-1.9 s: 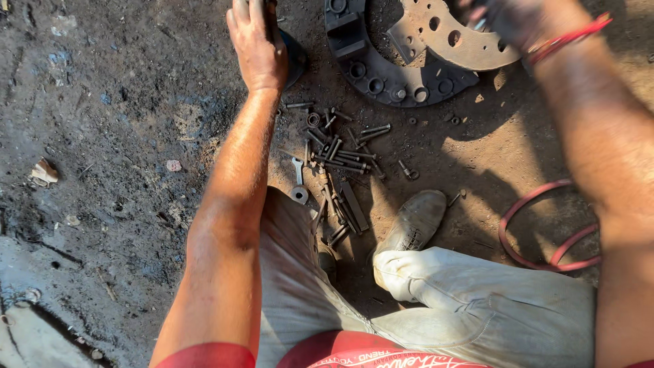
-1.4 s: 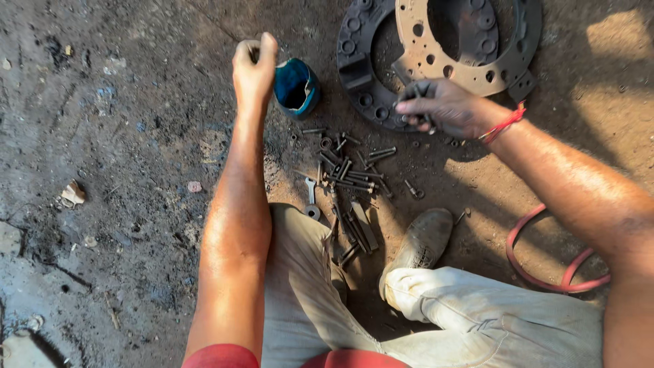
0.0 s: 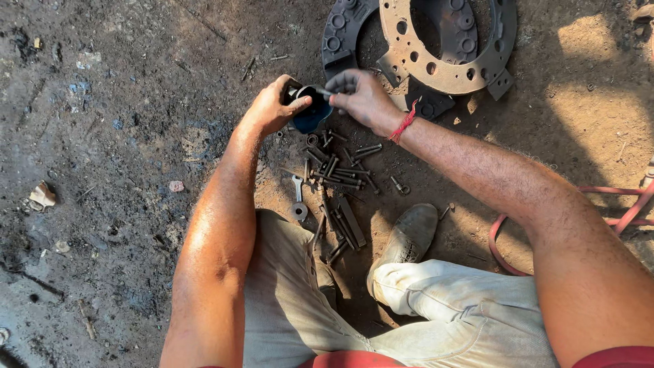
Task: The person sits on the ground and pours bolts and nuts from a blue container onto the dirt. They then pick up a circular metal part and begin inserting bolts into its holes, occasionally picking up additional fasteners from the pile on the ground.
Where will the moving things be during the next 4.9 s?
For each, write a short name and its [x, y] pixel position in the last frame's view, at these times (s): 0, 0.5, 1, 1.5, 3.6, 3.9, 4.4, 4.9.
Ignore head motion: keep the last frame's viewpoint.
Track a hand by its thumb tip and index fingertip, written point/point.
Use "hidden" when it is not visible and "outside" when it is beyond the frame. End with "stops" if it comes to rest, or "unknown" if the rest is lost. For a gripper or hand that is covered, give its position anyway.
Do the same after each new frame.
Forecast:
handful of short bolts and nuts: [293, 93] [293, 93] [269, 96] [260, 77] [398, 132] [461, 172] [381, 192] [340, 198]
left hand: [310, 101]/[296, 91] [309, 100]/[296, 89] [266, 72]/[278, 81] [236, 60]/[264, 45] [393, 104]/[408, 112] [454, 137]/[475, 146] [374, 180]/[383, 180] [329, 184]/[341, 186]
right hand: [332, 100]/[329, 89] [339, 105]/[333, 94] [342, 119]/[337, 111] [344, 118]/[338, 115] [463, 79]/[467, 55] [483, 146]/[477, 118] [424, 162]/[420, 158] [354, 182]/[358, 185]

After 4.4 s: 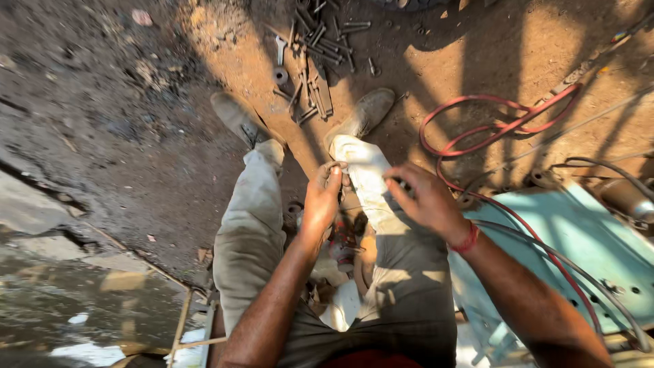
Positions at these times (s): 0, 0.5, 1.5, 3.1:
handful of short bolts and nuts: [343, 181] [305, 165] [293, 168] [296, 150]
thick round metal washer: [280, 75] [280, 75] [323, 60] hidden
left hand: [340, 169]/[349, 166] [296, 148]/[308, 148] [283, 149]/[297, 149] [290, 138]/[303, 138]
right hand: [387, 187]/[386, 177] [323, 126]/[326, 127] [302, 57]/[315, 53] [297, 37]/[300, 39]

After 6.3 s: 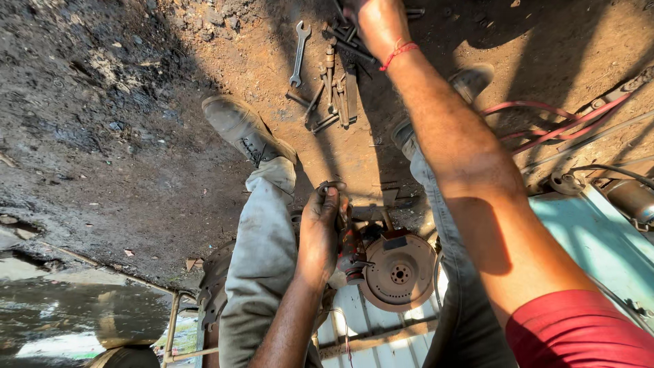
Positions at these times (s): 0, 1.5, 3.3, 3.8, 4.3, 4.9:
handful of short bolts and nuts: [342, 210] [346, 213] [350, 222] [348, 218] [350, 218] [353, 210]
bunch of long dark bolts: [353, 46] [353, 46] [353, 46] [353, 46] [363, 60] [352, 39]
left hand: [330, 191]/[342, 190] [334, 194]/[344, 195] [338, 201]/[348, 201] [339, 203]/[348, 201] [338, 200]/[349, 200] [342, 195]/[353, 196]

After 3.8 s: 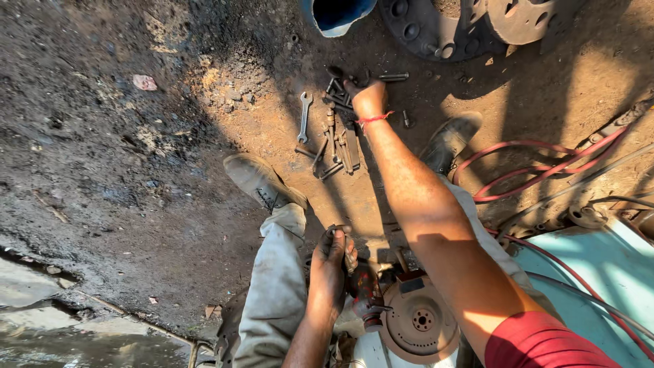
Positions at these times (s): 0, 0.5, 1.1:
right hand: [346, 81]/[363, 80] [352, 92]/[347, 93] [334, 85]/[339, 85]

